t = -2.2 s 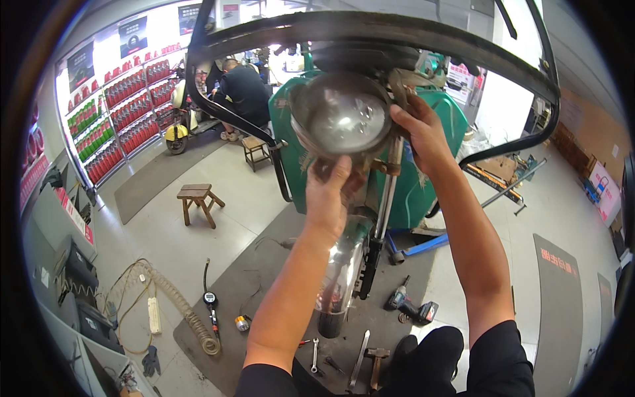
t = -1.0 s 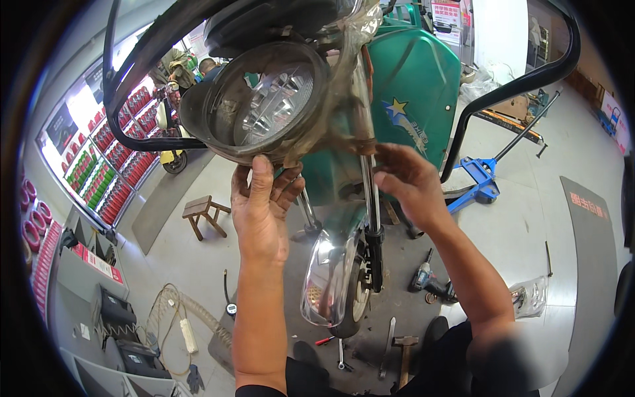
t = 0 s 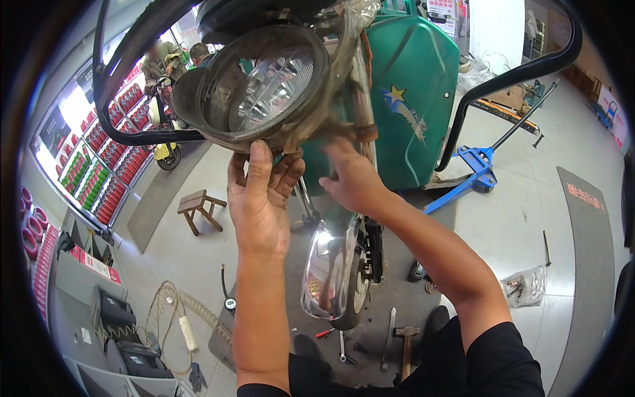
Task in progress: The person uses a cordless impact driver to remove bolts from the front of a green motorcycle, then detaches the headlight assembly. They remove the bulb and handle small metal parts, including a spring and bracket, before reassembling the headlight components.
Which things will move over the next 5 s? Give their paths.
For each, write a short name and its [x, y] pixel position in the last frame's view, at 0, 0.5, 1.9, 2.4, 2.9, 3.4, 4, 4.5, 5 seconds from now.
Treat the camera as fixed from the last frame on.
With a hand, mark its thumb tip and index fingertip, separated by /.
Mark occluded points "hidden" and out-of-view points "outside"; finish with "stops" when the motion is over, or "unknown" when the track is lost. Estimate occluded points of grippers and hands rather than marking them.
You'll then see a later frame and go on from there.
round headlight assembly: [260, 88] [262, 86] hidden hidden hidden [288, 113] [303, 190] stops
rusty metal bracket with black plate: hidden hidden outside outside outside [198, 355] [259, 317] [326, 344] [324, 345]
left hand: [255, 146]/[257, 137] [257, 143]/[265, 133] outside outside outside [194, 364]/[196, 357] [247, 329]/[248, 315] [314, 349]/[311, 324] [319, 336]/[314, 312]
right hand: [323, 181]/[324, 150] [309, 161]/[313, 132] unknown

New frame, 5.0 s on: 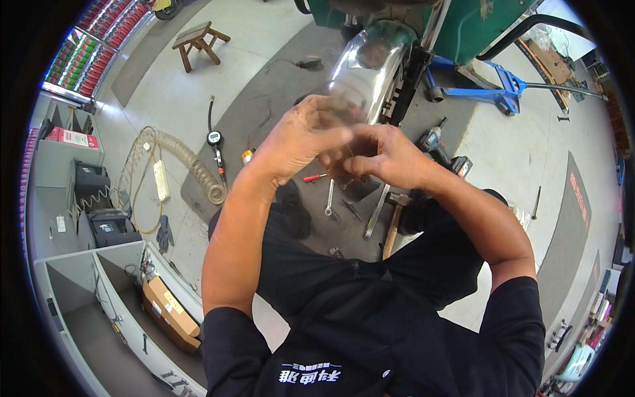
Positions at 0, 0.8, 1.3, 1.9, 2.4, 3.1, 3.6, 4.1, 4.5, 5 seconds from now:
rusty metal bracket with black plate: [347, 159] [382, 134] [386, 135] [376, 85] [378, 80] [436, 82] [465, 108] [453, 100] [447, 102] [453, 117]
left hand: [351, 137]/[345, 112] [267, 89]/[280, 86] [314, 100]/[314, 95] [388, 130]/[350, 81] [383, 91]/[368, 80] [392, 81]/[389, 79] [440, 97]/[437, 100] [432, 94]/[432, 108] [415, 98]/[425, 120] [428, 109]/[437, 108]
right hand: [350, 167]/[341, 153] [395, 107]/[373, 102] [398, 101]/[381, 100] [402, 79]/[397, 52] [393, 94]/[386, 65] [416, 104]/[435, 70] [460, 120]/[477, 89] [453, 123]/[465, 91] [462, 124]/[468, 96] [472, 122]/[471, 101]

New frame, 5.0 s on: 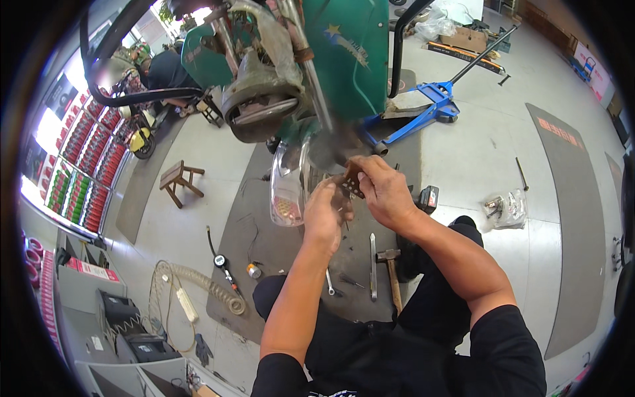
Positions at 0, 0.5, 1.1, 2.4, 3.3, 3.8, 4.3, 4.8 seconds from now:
rusty metal bracket with black plate: [351, 179] [357, 205] [350, 217] [350, 218] [357, 217] [359, 222] [361, 218] [364, 212]
small rusty bolt: hidden hidden hidden hidden [472, 200] [448, 227] [452, 215] [464, 191]
left hand: [331, 184]/[340, 178] [342, 190]/[342, 191] [325, 197]/[326, 194] [345, 222]/[336, 208] [357, 223]/[345, 206] [359, 229]/[346, 215] [361, 225]/[350, 211] [366, 223]/[350, 206]
right hand: [365, 173]/[355, 159] [354, 184]/[350, 184] [341, 194]/[339, 196] [451, 227]/[455, 227] [475, 205]/[474, 206] [448, 225]/[451, 230] [454, 213]/[454, 218] [471, 196]/[467, 198]

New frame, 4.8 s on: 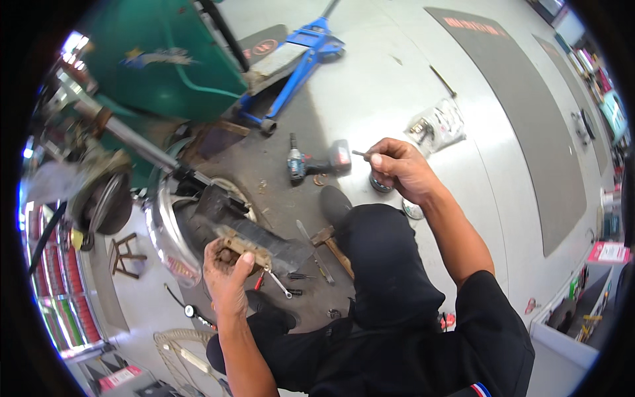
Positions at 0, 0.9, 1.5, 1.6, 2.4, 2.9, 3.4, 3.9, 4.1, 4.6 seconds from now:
rusty metal bracket with black plate: [244, 238] [220, 280] [229, 277] [230, 277] [249, 269] [248, 255] [224, 263] [207, 261] [206, 263] [207, 251]
small rusty bolt: [360, 154] [203, 288] [214, 286] [214, 286] hidden hidden hidden hidden hidden hidden
left hand: [249, 254]/[230, 236] [225, 312]/[202, 275] [240, 307]/[214, 273] [241, 307]/[217, 274] [237, 267]/[227, 248] [217, 266]/[216, 247] [206, 267]/[208, 257] [200, 273]/[196, 263] [194, 275]/[194, 263] [199, 272]/[194, 261]
right hand: [371, 158]/[369, 159] [211, 292]/[213, 274] [222, 291]/[219, 273] [221, 290]/[219, 274] [228, 255]/[228, 246] [235, 236]/[234, 232] [218, 249]/[216, 239] [208, 252]/[200, 245] [208, 251]/[200, 245] [205, 252]/[195, 248]

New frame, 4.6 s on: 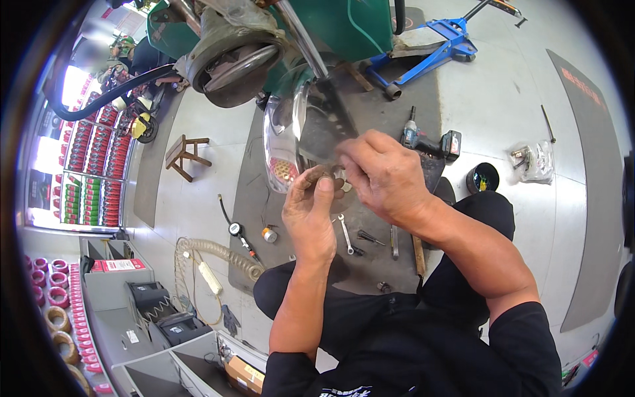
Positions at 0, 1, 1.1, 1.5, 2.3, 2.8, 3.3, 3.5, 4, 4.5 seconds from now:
left hand: [325, 179]/[319, 167] [326, 181]/[319, 175] [328, 181]/[319, 175] [330, 180]/[317, 172] [326, 177]/[310, 167] [330, 176]/[314, 165] [332, 172]/[326, 163] [327, 169]/[331, 166] [324, 167]/[325, 165] [328, 169]/[333, 170]
right hand: [351, 159]/[346, 149] [346, 175]/[340, 154] [347, 174]/[340, 154] [349, 167]/[338, 150] [352, 161]/[342, 147] [349, 162]/[340, 147] [352, 156]/[343, 141] [349, 165]/[340, 144] [348, 159]/[339, 146] [350, 158]/[343, 145]

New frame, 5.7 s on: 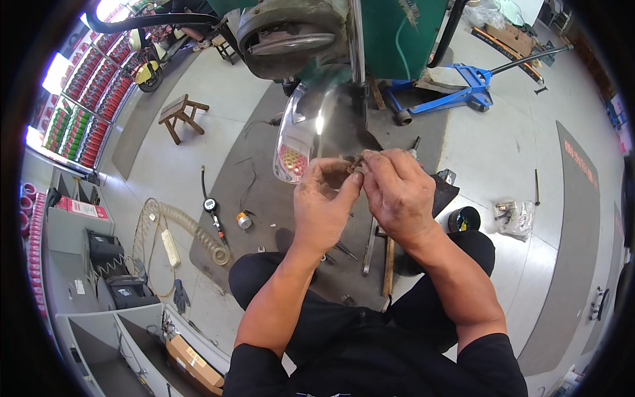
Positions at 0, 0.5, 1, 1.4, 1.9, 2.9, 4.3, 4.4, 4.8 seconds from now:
rusty metal bracket with black plate: [363, 162] [364, 159] [358, 163] [356, 159] [374, 185] [373, 165] [376, 165] [379, 166] [376, 178]
left hand: [355, 169]/[350, 167] [347, 164]/[352, 171] [355, 176]/[348, 170] [358, 173]/[339, 154] [375, 198]/[360, 174] [378, 184]/[362, 164] [377, 171]/[369, 166] [374, 168]/[366, 163] [341, 173]/[356, 167]
right hand: [369, 169]/[366, 154] [372, 167]/[370, 153] [371, 169]/[369, 157] [371, 154]/[373, 148] [375, 152]/[368, 149] [392, 176]/[398, 172] [392, 173]/[399, 173] [394, 172]/[400, 171] [382, 173]/[387, 169]

